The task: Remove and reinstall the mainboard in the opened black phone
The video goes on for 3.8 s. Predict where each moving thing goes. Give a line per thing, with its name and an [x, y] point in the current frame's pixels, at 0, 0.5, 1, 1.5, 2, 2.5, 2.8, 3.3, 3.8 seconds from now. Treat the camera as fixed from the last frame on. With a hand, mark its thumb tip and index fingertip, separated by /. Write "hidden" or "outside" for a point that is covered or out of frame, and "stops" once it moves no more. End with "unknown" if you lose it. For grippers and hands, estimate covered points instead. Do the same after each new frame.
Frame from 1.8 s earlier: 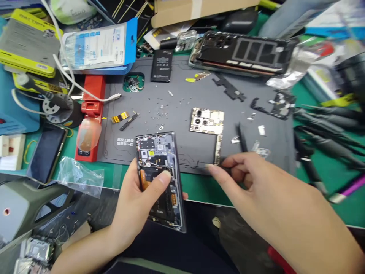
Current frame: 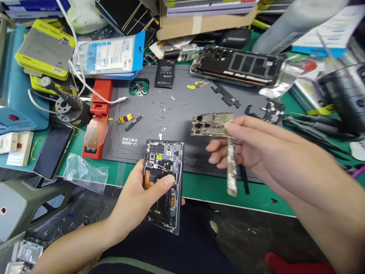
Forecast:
opened black phone: [163, 186] [165, 182] [162, 178] [164, 177] [165, 176] [167, 174] stops
L-shaped mainboard with cameras: [214, 126] [183, 150] [192, 144] [202, 138] [190, 144] [207, 132] [211, 135] [211, 143] [204, 147]
left hand: [176, 172]/[163, 168] [178, 171]/[166, 163] [176, 170]/[163, 163] [178, 173]/[165, 163] [179, 174]/[165, 161] [178, 173]/[163, 160] [177, 171]/[162, 158] [177, 170]/[162, 159] [181, 171]/[165, 161]
right hand: [212, 122]/[208, 135] [194, 144]/[193, 150] [192, 163]/[198, 141] [209, 133]/[209, 120] [189, 159]/[197, 130] [212, 154]/[221, 120] [207, 159]/[218, 126] [233, 160]/[242, 127] [206, 165]/[219, 137]

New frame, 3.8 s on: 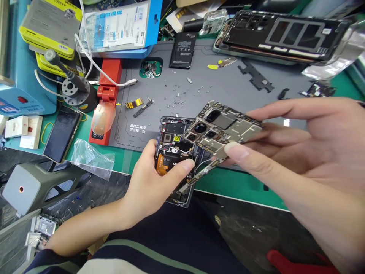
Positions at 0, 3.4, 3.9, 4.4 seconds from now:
L-shaped mainboard with cameras: [222, 133] [178, 137] [178, 139] [184, 138]
left hand: [193, 159]/[175, 149] [185, 162]/[169, 154] [186, 160]/[172, 151] [191, 163]/[176, 151]
right hand: [226, 152]/[247, 120] [193, 144]/[187, 124] unknown

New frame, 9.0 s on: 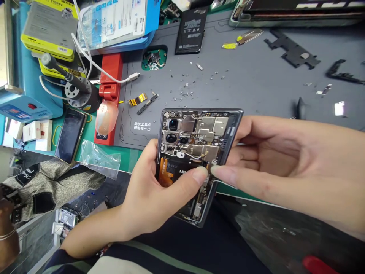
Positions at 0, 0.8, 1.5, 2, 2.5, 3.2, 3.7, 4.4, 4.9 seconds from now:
opened black phone: [192, 163] [190, 167] [191, 166] [190, 165] [187, 167] [182, 160] [158, 138] [153, 136] [150, 140]
L-shaped mainboard with cameras: [197, 135] [196, 139] [196, 138] [196, 137] [190, 133] [184, 129] [142, 112] [140, 114] [133, 118]
left hand: [224, 184]/[189, 152] [226, 186]/[185, 155] [218, 190]/[188, 153] [222, 188]/[187, 152] [216, 179]/[186, 151] [202, 157]/[181, 144] [182, 149]/[150, 130] [186, 154]/[138, 127] [189, 152]/[164, 142]
right hand: [206, 177]/[214, 155] [204, 182]/[214, 167] [202, 172]/[215, 165] [204, 168]/[212, 165] [194, 171]/[205, 158] [194, 155]/[201, 150] [195, 161]/[201, 157] [187, 157]/[193, 161] unknown

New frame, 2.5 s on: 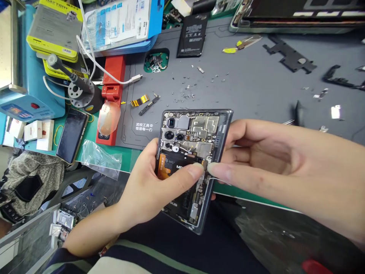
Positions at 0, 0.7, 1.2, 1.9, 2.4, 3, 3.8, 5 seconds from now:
opened black phone: [189, 166] [184, 159] [161, 138] [156, 136] [153, 139] [153, 141] [156, 139] [159, 136]
L-shaped mainboard with cameras: [193, 133] [187, 129] [146, 112] [143, 114] [137, 118] [137, 119] [141, 117] [147, 113]
left hand: [219, 178]/[188, 150] [205, 156]/[183, 144] [185, 149]/[153, 129] [189, 153]/[141, 127] [192, 151]/[167, 141] [192, 153]/[175, 142] [194, 155]/[143, 114] [188, 147]/[150, 134]
right hand: [197, 170]/[207, 157] [196, 155]/[203, 150] [197, 160]/[203, 156] [190, 156]/[195, 161] unknown

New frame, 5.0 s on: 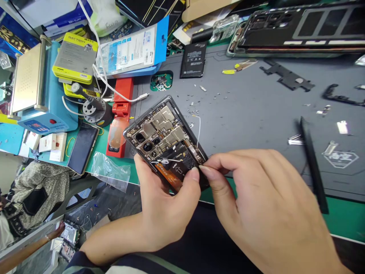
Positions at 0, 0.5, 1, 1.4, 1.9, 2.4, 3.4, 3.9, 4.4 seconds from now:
L-shaped mainboard with cameras: [158, 130] [153, 132] [156, 128] [154, 129] [151, 127] [151, 131] [149, 142] stops
left hand: [199, 163]/[162, 149] [204, 168]/[164, 147] [206, 159]/[173, 140] [211, 158]/[164, 129] [207, 162]/[178, 144] [208, 163]/[146, 130] [203, 162]/[129, 141] [212, 163]/[142, 132] [215, 168]/[180, 150]

